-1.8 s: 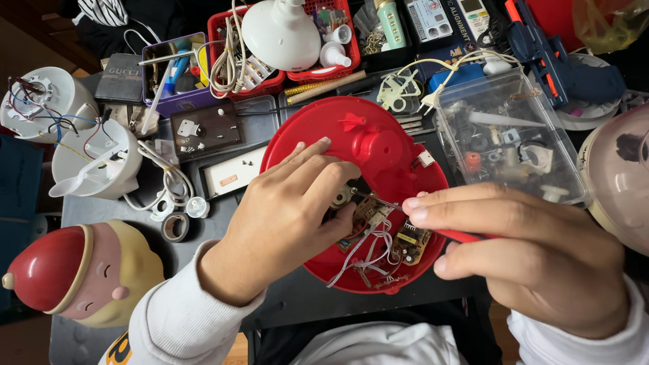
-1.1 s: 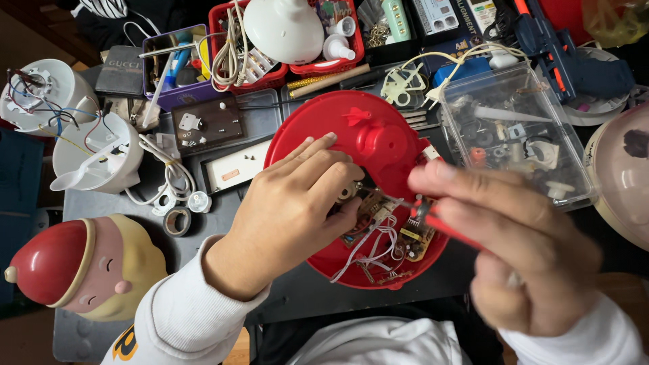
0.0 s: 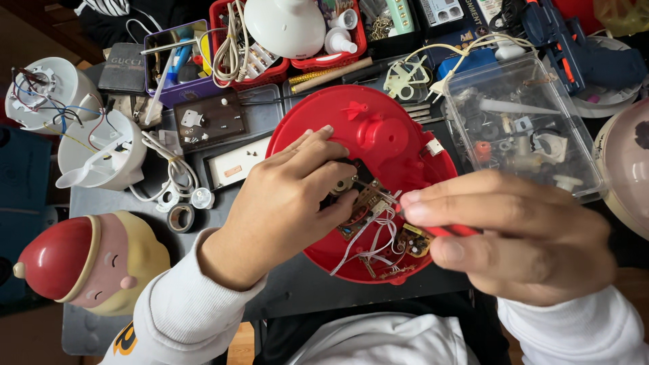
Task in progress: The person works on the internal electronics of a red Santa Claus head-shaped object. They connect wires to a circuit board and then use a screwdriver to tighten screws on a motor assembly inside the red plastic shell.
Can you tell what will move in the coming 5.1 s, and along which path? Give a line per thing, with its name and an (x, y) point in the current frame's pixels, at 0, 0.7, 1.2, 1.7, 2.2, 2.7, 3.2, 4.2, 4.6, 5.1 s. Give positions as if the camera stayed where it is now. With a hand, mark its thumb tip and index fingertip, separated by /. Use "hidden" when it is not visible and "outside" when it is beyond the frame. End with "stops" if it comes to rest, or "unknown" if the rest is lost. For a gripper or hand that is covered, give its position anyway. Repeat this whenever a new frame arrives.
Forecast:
red and black screwdriver: (426, 220) (432, 199) (449, 196) (483, 202) (477, 184) (471, 194) (461, 207) (454, 203) (461, 208) (457, 198)
left hand: (351, 185)/(350, 175) (350, 189)/(351, 173) (354, 189)/(354, 177) (353, 186)/(352, 179) (363, 207)/(359, 178) (353, 241)/(346, 167) (362, 238)/(349, 169) stops
right hand: (443, 241)/(433, 242) (432, 227)/(454, 203) (433, 238)/(484, 196) (482, 245)/(546, 193) (486, 198)/(491, 202) (488, 203)/(511, 227) (502, 246)/(485, 250) (474, 211)/(488, 224) (488, 242)/(517, 283) (463, 199)/(469, 212)

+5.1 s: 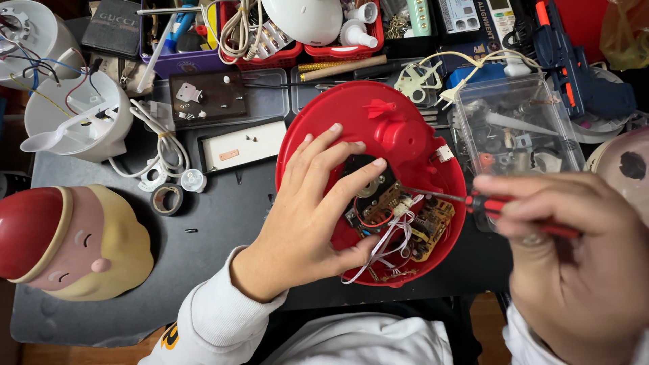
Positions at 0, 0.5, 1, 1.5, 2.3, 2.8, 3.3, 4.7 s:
red and black screwdriver: (489, 206) (478, 223) (489, 202) (488, 201) stops
right hand: (498, 207)/(499, 220) (498, 254)/(521, 274) (524, 214)/(533, 235) (516, 202)/(517, 227) (522, 219)/(548, 222) (528, 219)/(579, 236) (528, 217)/(546, 217) (520, 225)/(544, 226)

